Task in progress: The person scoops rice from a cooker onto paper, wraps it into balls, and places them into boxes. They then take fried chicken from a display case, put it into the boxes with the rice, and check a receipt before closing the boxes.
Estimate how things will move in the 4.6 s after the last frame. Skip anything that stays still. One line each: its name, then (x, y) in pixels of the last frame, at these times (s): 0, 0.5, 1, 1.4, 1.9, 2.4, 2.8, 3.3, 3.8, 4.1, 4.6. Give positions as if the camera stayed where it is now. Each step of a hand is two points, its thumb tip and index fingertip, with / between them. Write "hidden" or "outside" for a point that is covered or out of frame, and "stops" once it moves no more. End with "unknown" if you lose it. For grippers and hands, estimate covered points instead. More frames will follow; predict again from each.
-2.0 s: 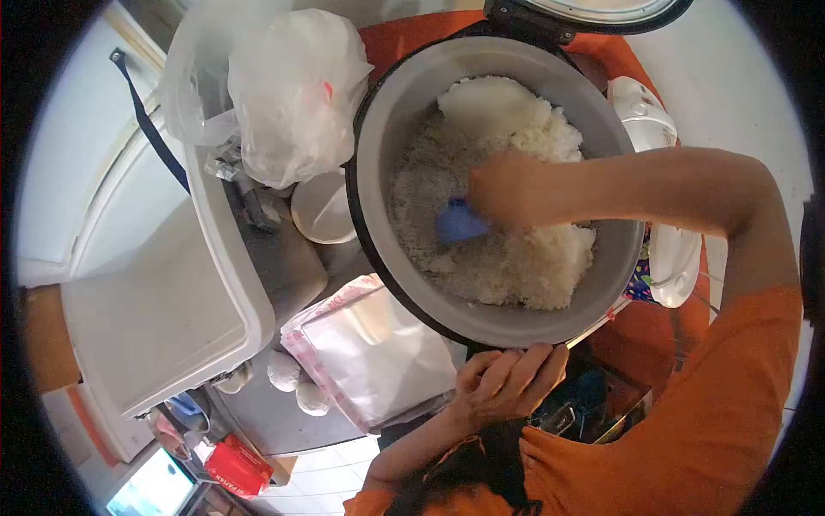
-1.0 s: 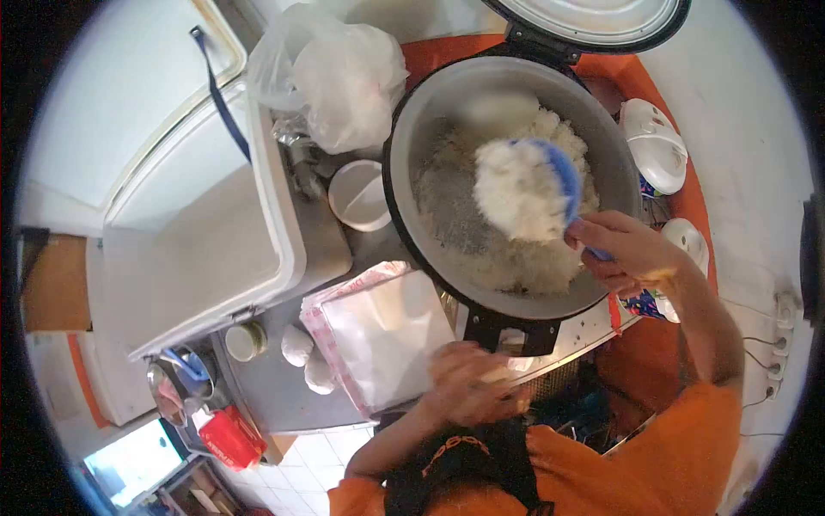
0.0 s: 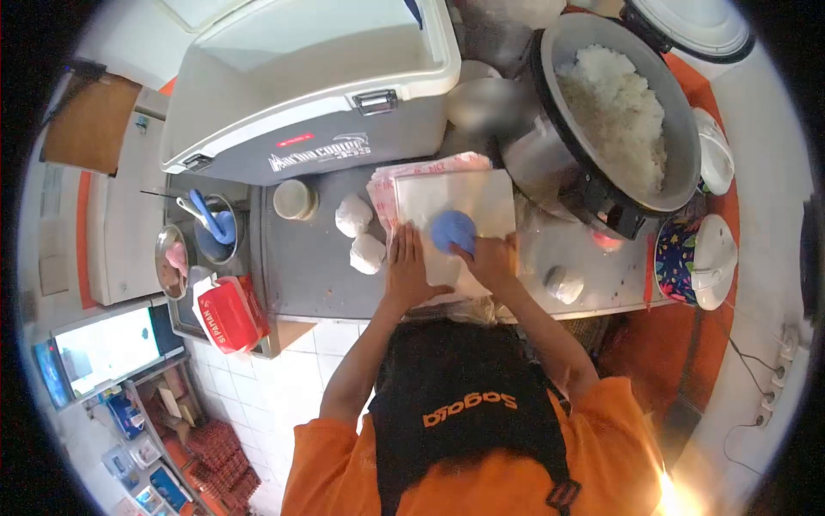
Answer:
blue plastic rice scoop: (452, 232) (566, 241) (568, 242) (568, 242) (568, 242) (568, 242) (568, 242) (568, 242) (568, 242) (566, 242) (701, 257)
white paper wrapper with rice portion: (455, 230) (455, 230) (457, 235) (454, 239) (466, 245) (457, 242) (455, 242) (452, 239) (459, 316) (374, 284) (379, 276)
left hand: (453, 286)/(415, 228) (435, 301)/(439, 282) (441, 272)/(437, 243) (420, 230)/(424, 207) (455, 255)/(463, 232) (440, 242)/(444, 226) (429, 248)/(434, 241) (439, 246)/(442, 231) (456, 302)/(450, 293) (370, 276)/(345, 275) (373, 232)/(342, 209)
right hand: (456, 248)/(482, 252) (572, 251)/(585, 234) (485, 276)/(481, 264) (475, 220)/(479, 214) (496, 243)/(501, 233) (486, 260)/(477, 252) (487, 248)/(480, 238) (477, 246)/(478, 245) (505, 307)/(502, 271) (598, 251)/(606, 231) (702, 261)/(709, 245)

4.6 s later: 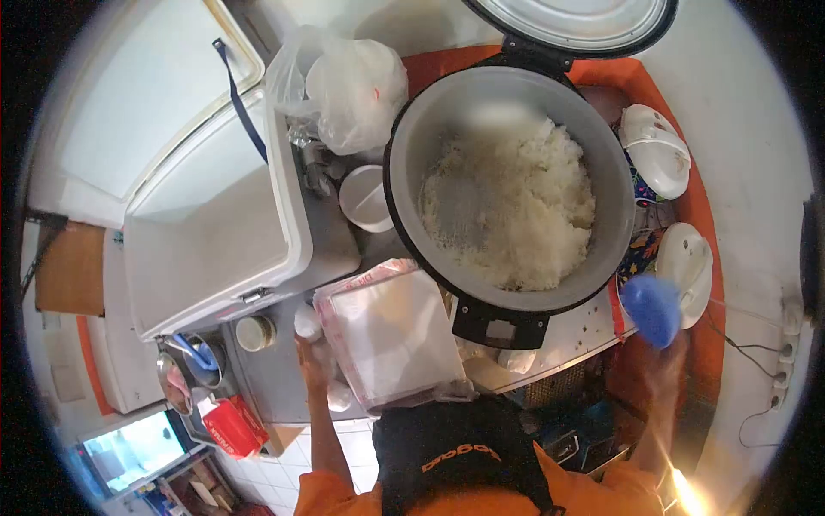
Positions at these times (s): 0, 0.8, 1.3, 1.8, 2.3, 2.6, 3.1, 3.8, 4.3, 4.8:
blue plastic rice scoop: (651, 308) (513, 130) (578, 155) (525, 172) (557, 152) (538, 153) (459, 136) (492, 175) (443, 224) (471, 239)
left hand: (325, 349)/(293, 335) (429, 258)/(387, 204) (430, 264)/(388, 210) (433, 278)/(390, 214) (435, 272)/(390, 209) (434, 282)/(393, 210) (416, 274)/(392, 215) (437, 275)/(391, 218) (437, 284)/(399, 215) (433, 292)/(392, 221)
right hand: (647, 323)/(656, 299) (540, 141)/(547, 139) (617, 177)/(619, 171) (570, 208)/(570, 204) (592, 177)/(596, 173) (586, 193)/(583, 188) (519, 167)/(534, 164) (531, 166)/(525, 151) (508, 254)/(508, 248) (533, 260)/(537, 252)

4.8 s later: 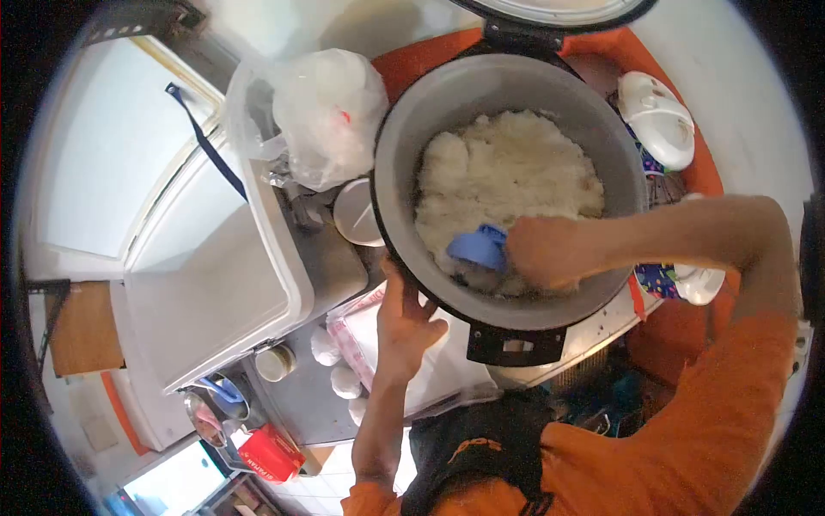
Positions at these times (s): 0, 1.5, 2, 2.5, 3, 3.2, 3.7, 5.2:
blue plastic rice scoop: (478, 249) (430, 370) (407, 356) (542, 311) (534, 319) stops
left hand: (445, 319)/(391, 247) (421, 396)/(374, 369) (422, 396)/(375, 369) (420, 407)/(416, 392) (406, 405)/(407, 399) (400, 404)/(400, 397) (406, 399)/(403, 388) (408, 372)/(407, 364)
right hand: (547, 266)/(549, 256) (458, 400)/(469, 385) (414, 378)/(440, 360) (557, 325)/(566, 309) (450, 394)/(443, 382) (451, 382)/(449, 374) (443, 382)/(441, 372) (428, 369)/(434, 355)

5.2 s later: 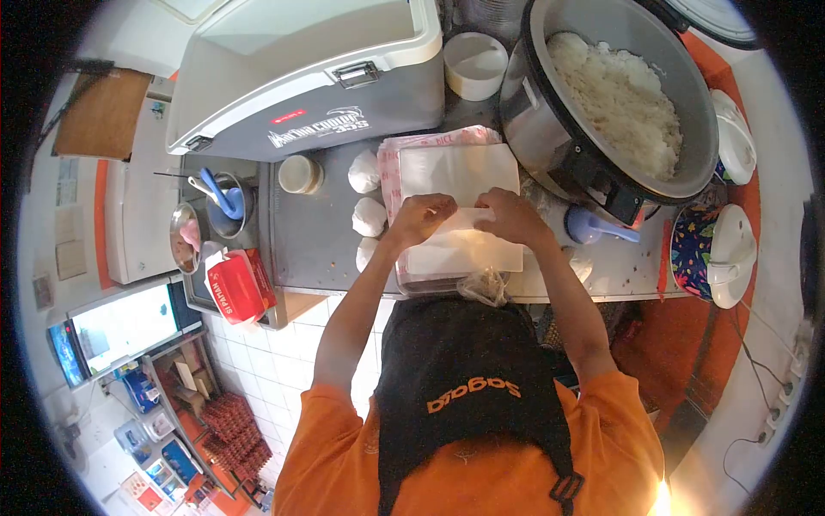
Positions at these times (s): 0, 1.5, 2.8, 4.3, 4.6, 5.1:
blue plastic rice scoop: (585, 226) (585, 226) (585, 226) (571, 110) (561, 95) (593, 100)
white paper wrapper with rice portion: (464, 226) (462, 222) (356, 225) (337, 184) stops
left hand: (454, 214)/(454, 208) (432, 232)/(437, 221) (364, 219)/(367, 214) (586, 208)/(554, 132) (595, 198)/(542, 129) (582, 200)/(551, 123)
right hand: (476, 220)/(486, 210) (495, 233)/(492, 220) (526, 295)/(526, 246) (627, 134)/(619, 131) (601, 128)/(601, 124) (639, 139)/(642, 146)

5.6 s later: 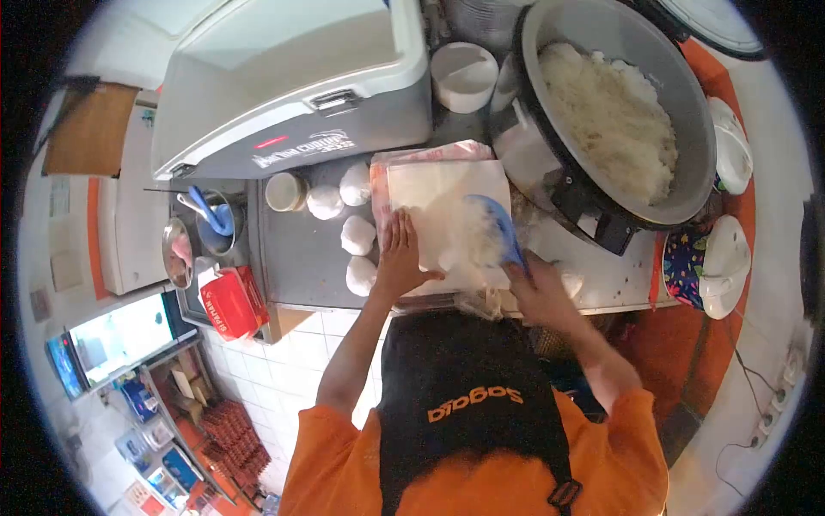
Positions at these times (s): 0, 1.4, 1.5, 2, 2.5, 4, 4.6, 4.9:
blue plastic rice scoop: (492, 228) (587, 248) stops
white paper wrapper with rice portion: (449, 226) (450, 237) (448, 235) (449, 241) (461, 250) (448, 242) (353, 273) (325, 229)
left hand: (443, 276)/(408, 216) (426, 267)/(426, 257) (424, 260)/(421, 245) (430, 250)/(424, 229) (449, 265)/(458, 238) (426, 234)/(428, 229) (370, 273)/(365, 264) (323, 217)/(311, 224)
right hand: (514, 264)/(516, 264) (476, 272)/(476, 258) (474, 261)/(474, 252) (465, 248)/(473, 240) (485, 235)/(501, 219) (471, 235)/(473, 229) (520, 315)/(522, 279) (615, 251)/(627, 229)

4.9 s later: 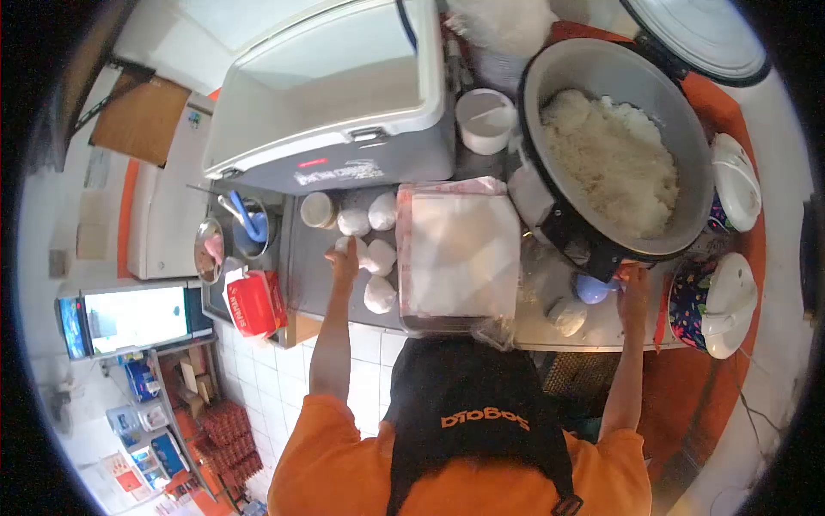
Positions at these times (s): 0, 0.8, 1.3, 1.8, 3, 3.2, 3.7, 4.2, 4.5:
blue plastic rice scoop: (593, 286) (618, 153) (554, 172) (635, 191) (594, 292) (586, 284) stops
white paper wrapper with rice portion: (463, 255) (463, 255) (463, 255) (463, 255) (463, 255) (463, 261) (459, 264) (460, 275) (473, 278)
left hand: (351, 238)/(339, 242) (602, 267)/(582, 187) (600, 222)/(565, 153) (524, 241)/(479, 177) (432, 319)/(440, 296) (429, 301)/(436, 288) (429, 286)/(427, 260) (433, 265)/(432, 260) (446, 281)/(454, 261)
right hand: (619, 290)/(631, 269) (669, 181)/(669, 172) (594, 206)/(598, 200) (658, 229)/(649, 249) (604, 311)/(615, 306) (594, 288)/(606, 277) (480, 284)/(478, 277) (477, 267)/(485, 260) (487, 257)/(498, 251)

